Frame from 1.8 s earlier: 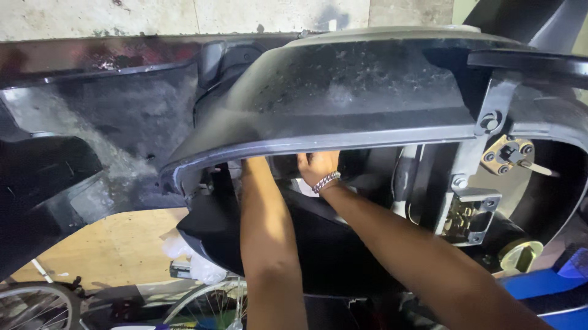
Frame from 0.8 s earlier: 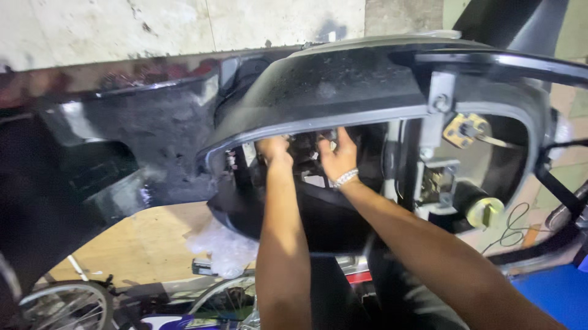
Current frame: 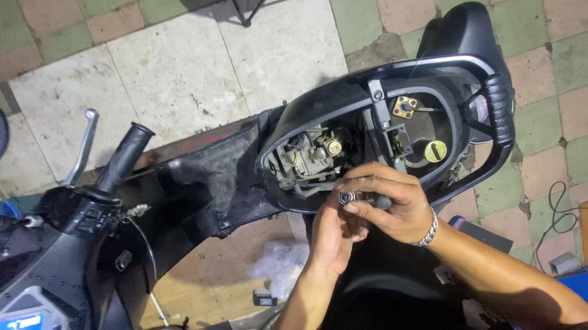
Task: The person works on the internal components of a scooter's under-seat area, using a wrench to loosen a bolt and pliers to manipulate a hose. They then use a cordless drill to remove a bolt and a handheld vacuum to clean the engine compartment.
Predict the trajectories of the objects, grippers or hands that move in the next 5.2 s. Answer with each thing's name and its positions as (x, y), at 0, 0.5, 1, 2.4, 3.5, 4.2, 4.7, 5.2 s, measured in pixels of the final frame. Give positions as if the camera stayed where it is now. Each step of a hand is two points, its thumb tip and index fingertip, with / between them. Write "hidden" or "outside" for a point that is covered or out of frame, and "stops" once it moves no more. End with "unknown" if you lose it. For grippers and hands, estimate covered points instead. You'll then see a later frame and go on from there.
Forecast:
spark plug: (346, 197) (358, 207) (367, 202) (354, 238) (302, 208) (258, 190) (264, 186) (248, 186)
black spark plug cap: (379, 202) (396, 212) (406, 206) (396, 240) (317, 203) (271, 198) hidden hidden
left hand: (334, 184)/(357, 193) (348, 182)/(371, 202) (351, 197)/(370, 226) (324, 207)/(339, 207) (240, 189)/(236, 196) (252, 193)/(248, 197) (259, 185)/(256, 191) (246, 185)/(239, 183)
right hand: (349, 207)/(345, 188) (356, 222)/(359, 196) (368, 212)/(367, 195) (358, 248)/(352, 229) (306, 209)/(310, 219) (265, 195)/(267, 194) (270, 191)/(275, 189) (274, 189)/(276, 192)

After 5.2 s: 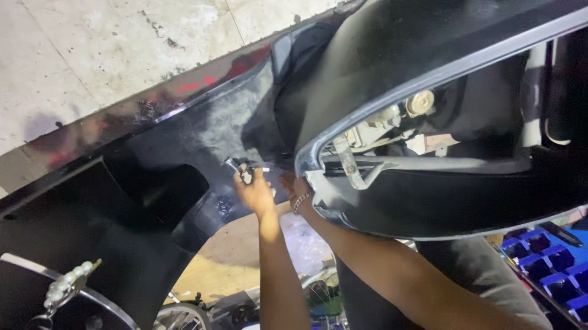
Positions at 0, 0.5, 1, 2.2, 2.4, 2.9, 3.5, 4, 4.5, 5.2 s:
spark plug: (262, 170) (312, 174) (401, 182) (396, 165) (398, 166) (397, 164) (376, 136) hidden hidden hidden
grey elbow spark plug cap: (245, 174) (353, 240) (409, 214) (403, 202) (405, 201) (404, 201) (395, 167) (403, 158) (411, 165) (441, 180)
left hand: (258, 169)/(248, 166) (326, 210)/(332, 207) (387, 176)/(392, 176) (382, 162)/(384, 161) (386, 160)/(387, 159) (383, 160)/(386, 158) (361, 139)/(366, 133) (413, 153)/(400, 141) (421, 167)/(411, 149) (465, 169)/(444, 156)
right hand: (295, 165)/(297, 166) (428, 255)/(406, 244) (450, 163)/(440, 138) (443, 102)/(441, 93) (431, 111)/(427, 89) (451, 77)/(451, 70) (453, 175)/(442, 165) (458, 167)/(448, 157) (456, 166)/(446, 162) (473, 150)/(458, 157)

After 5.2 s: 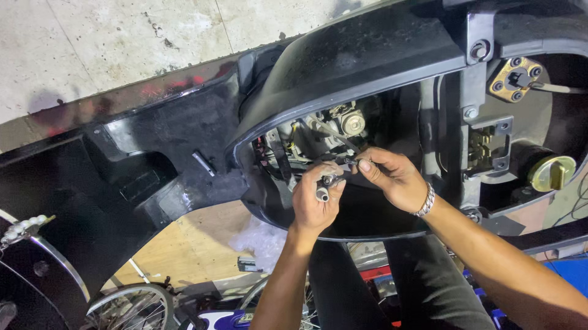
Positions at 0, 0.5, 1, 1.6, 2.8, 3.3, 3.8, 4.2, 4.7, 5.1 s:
grey elbow spark plug cap: (325, 186) (331, 175) (335, 175) (341, 179) (329, 177) (321, 184) (320, 192) (331, 188) (328, 192) (326, 182)
dark ignition cable: (344, 140) (341, 144) (347, 141) (345, 140) (350, 141) (351, 139) (352, 136) (348, 140) (350, 141) (354, 131)
left hand: (344, 179)/(330, 167) (333, 173)/(325, 154) (330, 183)/(330, 159) (343, 185)/(337, 166) (318, 207)/(324, 191) (295, 186)/(288, 181) (295, 182)/(306, 190) (308, 193)/(299, 170) (305, 192)/(301, 162) (316, 179)/(328, 191)
right hand: (360, 166)/(354, 171) (355, 179)/(350, 182) (351, 182)/(342, 176) (351, 182)/(351, 179) (362, 170)/(354, 169) (365, 171)/(357, 167) (363, 175)/(354, 168) (358, 180)/(351, 176) (359, 176)/(351, 173) (359, 173)/(353, 167)

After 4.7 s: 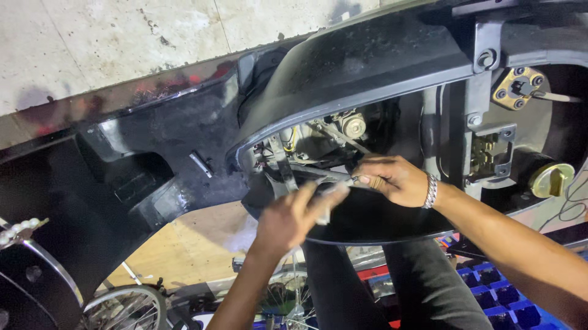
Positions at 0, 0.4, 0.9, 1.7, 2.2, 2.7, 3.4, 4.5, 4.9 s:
grey elbow spark plug cap: (331, 194) (329, 184) (326, 189) (333, 183) (324, 184) (327, 195) (325, 185) (322, 186) (326, 200)
left hand: (308, 195)/(304, 164) (319, 182)/(330, 193) (322, 202)/(327, 195) (333, 205)/(322, 188) (321, 192)/(304, 167) (341, 215)/(321, 178) (321, 184)/(317, 182) (327, 198)/(314, 177) (318, 202)/(326, 196)

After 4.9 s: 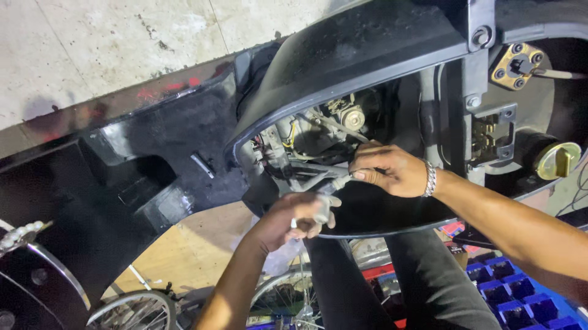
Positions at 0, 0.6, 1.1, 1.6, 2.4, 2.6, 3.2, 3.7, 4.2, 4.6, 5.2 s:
spark plug: (294, 223) (295, 222) (296, 221) hidden hidden hidden (311, 184) (321, 179) (326, 167) (330, 170) (336, 169)
grey elbow spark plug cap: (325, 194) (318, 177) (325, 188) (329, 186) (331, 175) (340, 165) (344, 138) (348, 139) (341, 148) (348, 153) (350, 157)
dark ignition cable: (352, 133) (350, 134) (351, 132) (353, 134) (349, 133) (339, 139) hidden hidden hidden hidden hidden
left hand: (317, 197)/(325, 191) (328, 194)/(318, 192) (332, 208)/(330, 194) (312, 178)/(317, 190) (328, 190)/(326, 173) (318, 175)/(325, 150) (306, 166)/(314, 164) (330, 177)/(328, 166) (334, 172)/(328, 156) (331, 176)/(326, 165) (335, 175)/(337, 180)
right hand: (356, 178)/(356, 173) (355, 174)/(356, 172) (355, 173)/(354, 171) (356, 178)/(355, 174) (362, 164)/(365, 169) (364, 150)/(366, 162) (361, 141)/(353, 145) (359, 144)/(348, 128) (354, 149)/(347, 133) (352, 159)/(346, 142) (352, 163)/(351, 150)

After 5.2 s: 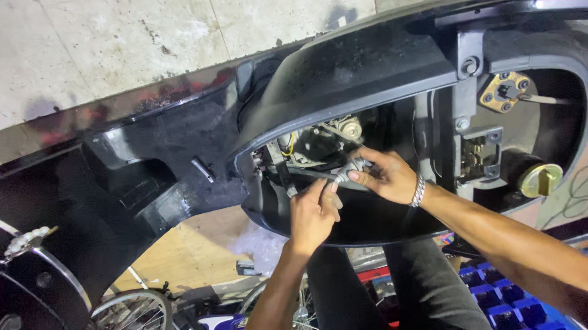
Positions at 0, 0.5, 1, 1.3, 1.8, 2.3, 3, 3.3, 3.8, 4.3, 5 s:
spark plug: (335, 182) (338, 179) (335, 168) (329, 165) hidden hidden hidden hidden hidden hidden hidden
grey elbow spark plug cap: (349, 171) (353, 168) (350, 161) (344, 161) (334, 158) hidden hidden hidden hidden hidden hidden
dark ignition cable: hidden hidden hidden hidden (347, 142) (371, 135) (367, 139) (370, 144) hidden hidden hidden
left hand: (335, 188)/(336, 192) (341, 180)/(342, 186) (340, 171)/(337, 179) (329, 163)/(331, 176) (314, 148)/(324, 157) (116, 225)/(120, 219) outside outside outside/(202, 320) unknown
right hand: (351, 176)/(350, 163) (353, 173)/(351, 162) (350, 169)/(349, 166) (350, 169)/(351, 156) (348, 172)/(345, 180) (347, 169)/(350, 160) (336, 164)/(351, 160) (338, 165)/(348, 161) (305, 298)/(315, 267) outside outside

